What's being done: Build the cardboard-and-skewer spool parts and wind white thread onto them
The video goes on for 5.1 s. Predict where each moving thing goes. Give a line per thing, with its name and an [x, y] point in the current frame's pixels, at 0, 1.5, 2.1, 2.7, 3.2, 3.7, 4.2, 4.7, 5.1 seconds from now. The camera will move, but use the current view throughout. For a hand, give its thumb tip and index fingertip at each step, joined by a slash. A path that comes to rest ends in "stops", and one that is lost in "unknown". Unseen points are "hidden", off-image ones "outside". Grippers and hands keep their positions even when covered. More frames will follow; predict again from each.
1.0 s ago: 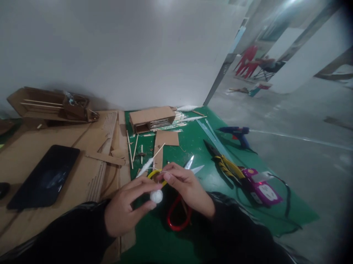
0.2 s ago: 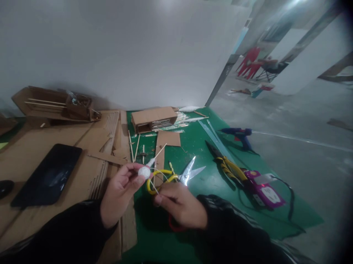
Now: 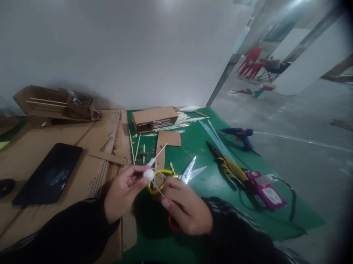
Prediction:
small ball of white thread: [149, 175] [155, 191] [164, 211] [156, 190] [155, 194] [161, 207] [154, 190] [152, 190] [157, 200]
left hand: [149, 177]/[149, 170] [156, 193]/[157, 180] [162, 214]/[160, 191] [154, 194]/[161, 183] [157, 196]/[158, 188] [159, 209]/[157, 191] [155, 192]/[160, 183] [155, 192]/[155, 185] [158, 203]/[156, 187]
right hand: [164, 202]/[164, 210] [163, 208]/[164, 211] [163, 196]/[161, 198] [159, 184]/[159, 189] [167, 206]/[164, 209] [160, 191]/[152, 190] [159, 188]/[158, 192] [163, 202]/[159, 203] [160, 190]/[155, 191]

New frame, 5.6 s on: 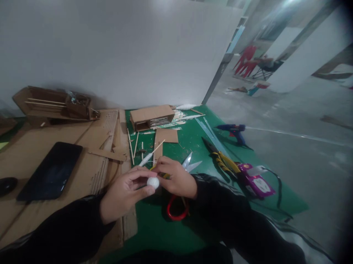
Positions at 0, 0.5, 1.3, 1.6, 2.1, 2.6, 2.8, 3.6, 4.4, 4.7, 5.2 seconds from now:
small ball of white thread: [153, 183] [147, 178] [152, 181] [151, 178] [148, 176] [152, 181] [153, 183] [148, 174] [153, 186] [153, 182] [146, 172]
left hand: [154, 186]/[156, 176] [151, 180]/[148, 173] [153, 186]/[148, 169] [151, 183]/[152, 174] [148, 177]/[146, 168] [152, 184]/[155, 175] [152, 186]/[149, 171] [147, 174]/[149, 167] [152, 186]/[148, 172] [152, 185]/[153, 178] [146, 172]/[144, 162]
right hand: [153, 175]/[152, 178] [160, 187]/[156, 192] [153, 170]/[149, 172] [154, 174]/[153, 180] [153, 185]/[154, 191] [163, 180]/[158, 182] [156, 170]/[150, 172] [156, 181]/[153, 186] [154, 173]/[150, 175] [152, 171]/[150, 173] [153, 180]/[151, 184]

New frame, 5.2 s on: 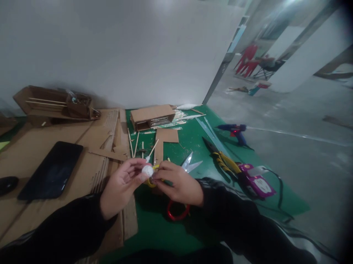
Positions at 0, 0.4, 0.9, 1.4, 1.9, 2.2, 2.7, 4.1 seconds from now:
small ball of white thread: [147, 172] [149, 174] [153, 182] [154, 182] [149, 175] [149, 175] [149, 179] [143, 172]
left hand: [147, 172]/[145, 162] [149, 175]/[149, 170] [152, 183]/[151, 174] [152, 184]/[158, 177] [149, 174]/[150, 169] [147, 173]/[149, 169] [152, 181]/[156, 175] [143, 174]/[147, 166]
right hand: [155, 181]/[152, 184] [159, 185]/[157, 189] [157, 174]/[150, 176] [152, 169]/[150, 172] [159, 181]/[155, 185] [157, 187]/[155, 191] [159, 187]/[156, 189] [152, 168]/[151, 170]

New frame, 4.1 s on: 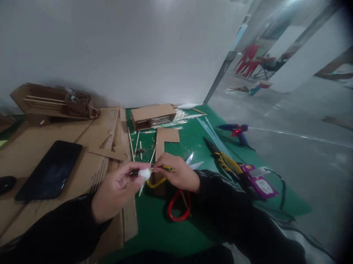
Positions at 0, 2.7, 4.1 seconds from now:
small ball of white thread: [145, 174] [112, 235] [129, 158]
wooden skewer wound with white thread: [148, 166] [175, 171] [166, 188]
left hand: [145, 175]/[148, 167] [113, 234]/[129, 184] [131, 169]/[131, 141]
right hand: [154, 170]/[153, 171] [187, 175]/[187, 184] [179, 190]/[184, 203]

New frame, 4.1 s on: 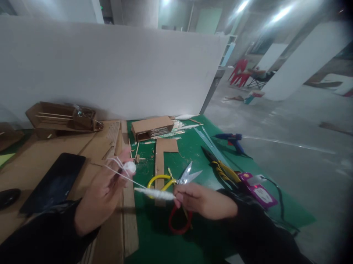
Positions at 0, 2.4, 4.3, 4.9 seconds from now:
small ball of white thread: [130, 169] [158, 202] [139, 205] [136, 193]
wooden skewer wound with white thread: [162, 195] [168, 188] [181, 193] [182, 194]
left hand: [131, 178]/[132, 153] [164, 200]/[168, 187] [140, 200]/[148, 178] [137, 187]/[143, 187]
right hand: [174, 197]/[179, 210] [182, 189]/[187, 203] [194, 193]/[200, 208] [195, 194]/[201, 207]

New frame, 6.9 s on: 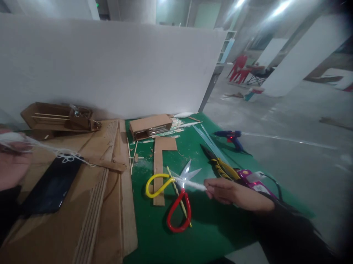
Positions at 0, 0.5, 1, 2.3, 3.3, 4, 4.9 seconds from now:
small ball of white thread: [98, 173] [95, 169] [133, 178] [122, 189] [136, 184] [118, 167] [128, 168]
wooden skewer wound with white thread: [196, 186] [191, 145] [182, 150] stops
right hand: [207, 187]/[212, 200] [197, 152]/[195, 156] [145, 189]/[145, 167] [148, 193]/[140, 161] [150, 179]/[149, 168] [163, 157]/[164, 165] [136, 195]/[139, 203]

